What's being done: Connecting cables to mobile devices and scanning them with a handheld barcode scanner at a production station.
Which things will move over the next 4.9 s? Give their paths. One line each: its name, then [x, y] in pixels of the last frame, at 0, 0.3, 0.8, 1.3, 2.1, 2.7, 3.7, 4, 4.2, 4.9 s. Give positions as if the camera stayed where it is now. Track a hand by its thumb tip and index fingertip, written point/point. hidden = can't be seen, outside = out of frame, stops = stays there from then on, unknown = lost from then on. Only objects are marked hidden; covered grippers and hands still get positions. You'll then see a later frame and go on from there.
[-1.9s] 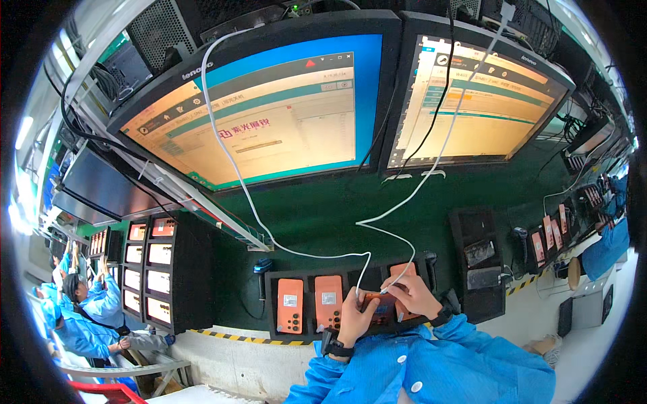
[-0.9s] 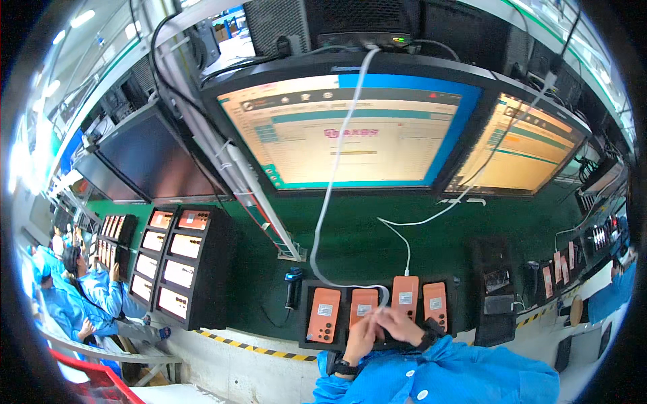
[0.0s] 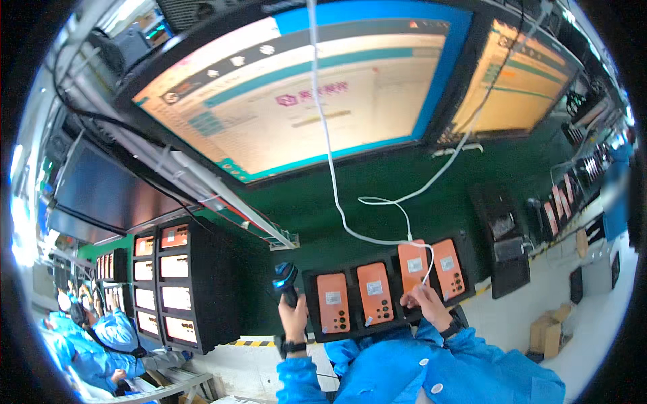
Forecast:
orange smartphone: [375, 293] [375, 293] [375, 293] [375, 293] [375, 293] [375, 293] [383, 308] [378, 304] [374, 291] [373, 279]
white USB cable: [333, 172] [340, 153] [351, 162] [344, 178] [357, 161] [334, 146] [312, 169] [314, 163] [331, 149] [268, 169]
black and blue barcode scanner: [286, 281] [358, 307] [360, 308] [359, 308] [359, 309] [292, 281] stops
left hand: [302, 296]/[300, 294] [364, 326]/[361, 321] [368, 328]/[361, 315] [376, 320]/[365, 311] [363, 330]/[357, 318] [299, 289]/[286, 281] [382, 308]/[377, 297] [379, 305]/[373, 295] [370, 288]/[361, 276] [455, 333]/[458, 325]
right hand: [413, 288]/[405, 301] [395, 285]/[392, 287] [382, 280]/[380, 279] [385, 264]/[380, 262] [382, 278]/[381, 276] [371, 286]/[381, 280] [385, 300]/[383, 295] [384, 298]/[383, 290] [404, 297]/[406, 281] [436, 392]/[436, 393]

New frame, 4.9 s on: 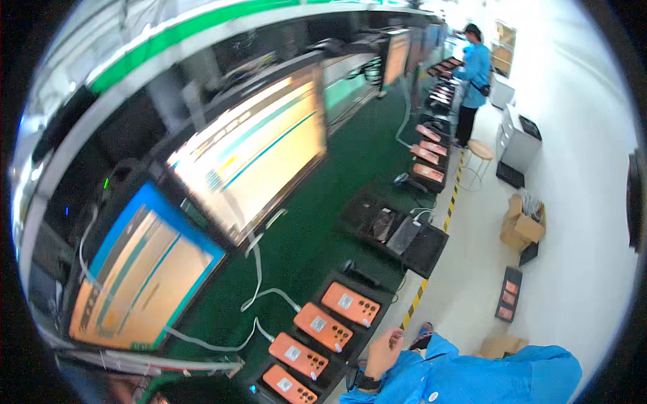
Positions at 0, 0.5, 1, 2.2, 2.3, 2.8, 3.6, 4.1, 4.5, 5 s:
white USB cable: [406, 113] [406, 113] [406, 113] [406, 113] [406, 113] [406, 113] [364, 95] [354, 111] [353, 104] [363, 96]
left hand: [402, 339]/[400, 331] [483, 299]/[480, 296] [490, 252]/[487, 252] [436, 180]/[426, 178] [439, 185]/[429, 182] [441, 181]/[429, 182] [412, 162]/[407, 166] [404, 162]/[405, 169] [403, 163]/[405, 169] [405, 157]/[407, 163]
right hand: [465, 364]/[467, 364] [491, 321]/[489, 322] [491, 301]/[488, 303] [489, 174]/[488, 177] [482, 171]/[481, 174] [444, 142]/[440, 142] [445, 150]/[429, 142] [447, 152]/[437, 146] stops

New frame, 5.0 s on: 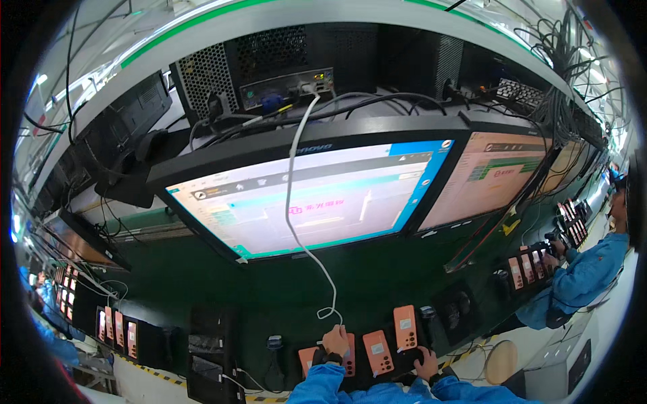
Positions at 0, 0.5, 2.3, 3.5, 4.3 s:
white USB cable: [290, 224] [295, 223] [274, 227] [269, 227] [267, 228]

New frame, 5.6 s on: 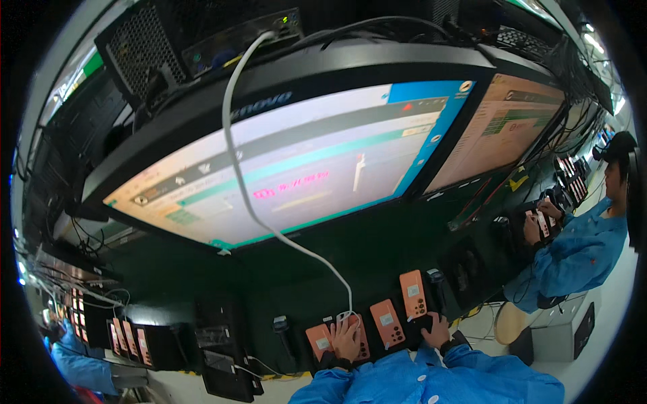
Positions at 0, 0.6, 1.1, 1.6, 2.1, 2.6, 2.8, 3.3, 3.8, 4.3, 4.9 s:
white USB cable: [254, 216] [326, 197] [325, 204] [294, 207] [293, 212] [324, 198] [330, 196] [310, 200] [305, 189] [325, 184] [326, 191]
black barcode scanner: [437, 284] [437, 284] [437, 284] [442, 280] [407, 322] [406, 321] [422, 310] [437, 276] [437, 283] stops
orange smartphone: [413, 294] [416, 294] [419, 314] [414, 310] stops
orange smartphone: [387, 323] [387, 323] [387, 323] [387, 323] [387, 323] [387, 323] [387, 323] [387, 323] [396, 322] [399, 327] [400, 328]
left hand: [358, 330]/[357, 322] [358, 334]/[358, 323] [359, 334]/[358, 323] [358, 333]/[358, 324] [358, 334]/[357, 325] [357, 331]/[357, 324] [358, 326]/[358, 324] [397, 313]/[382, 314] [390, 306]/[381, 305] [397, 316]/[392, 314] [398, 320]/[392, 320]
right hand: [424, 329]/[431, 315] [408, 269]/[413, 268] [412, 283]/[415, 281] [439, 287]/[449, 284] [411, 332]/[419, 319] [411, 330]/[421, 312] [425, 318]/[433, 311] [436, 285]/[443, 284] [401, 301]/[400, 295] [403, 309]/[402, 303] [405, 316]/[401, 306]

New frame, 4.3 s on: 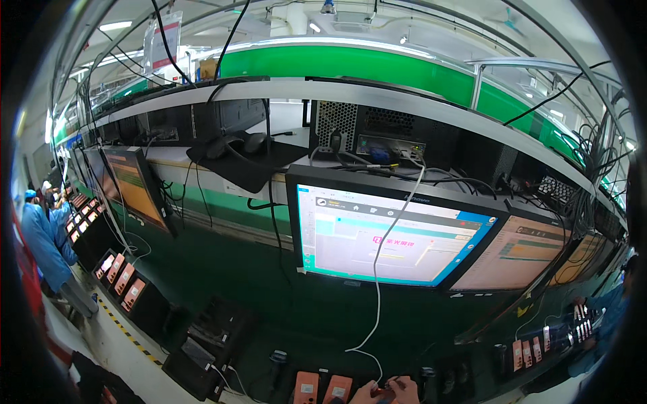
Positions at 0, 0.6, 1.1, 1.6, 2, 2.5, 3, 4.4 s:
white USB cable: [375, 268] [375, 273] [368, 273] [366, 271] [363, 282] [304, 266] [280, 250] [302, 259]
black barcode scanner: [278, 364] [278, 364] [278, 364] [278, 364] [278, 364] [271, 363] [318, 401] [271, 366]
left hand: [382, 392]/[378, 389] [382, 394]/[377, 392] [379, 396]/[373, 393] [352, 387]/[353, 387] [344, 402]/[335, 399] [276, 369]/[269, 367] outside [274, 375]/[261, 367]
right hand: [391, 387]/[391, 383] [389, 394]/[389, 385] [387, 393]/[386, 389] [386, 371]/[391, 367] [360, 392]/[353, 397] [371, 390]/[361, 396] [357, 382]/[355, 390] [346, 401]/outside

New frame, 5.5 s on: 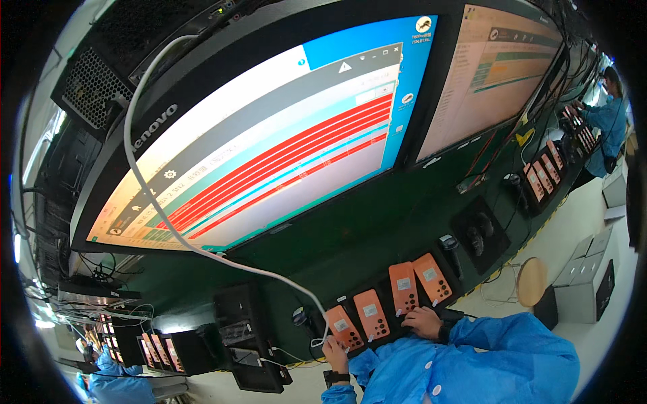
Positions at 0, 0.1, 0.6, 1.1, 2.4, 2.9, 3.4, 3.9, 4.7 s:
white USB cable: [187, 244] [183, 239] [227, 219] [227, 210] [350, 176] [343, 182] [304, 176] [300, 184] [327, 185]
black barcode scanner: [302, 321] [302, 321] [302, 321] [302, 321] [337, 342] [343, 338] [318, 332] [301, 321] [301, 321]
orange smartphone: [432, 279] [426, 266] [407, 224] [411, 231] stops
orange smartphone: [403, 288] [398, 276] [380, 229] [385, 236] stops
orange smartphone: [371, 314] [367, 305] [348, 252] [353, 259] stops
black foam phone tray: [387, 306] [384, 296] [365, 244] [368, 250] stops
left hand: [330, 334]/[338, 343] [332, 335]/[340, 343] [331, 341]/[341, 347] [337, 338]/[337, 340] [345, 345]/[338, 346] [354, 343]/[345, 346] [330, 337]/[319, 340] [348, 321]/[333, 312] [353, 313]/[335, 311]
right hand: [412, 328]/[403, 326] [410, 319]/[401, 316] [383, 271]/[377, 263] [390, 279]/[382, 268] [399, 304]/[401, 315] [396, 307]/[394, 314] [391, 307]/[389, 313] [393, 305]/[390, 310] [383, 305]/[380, 307]

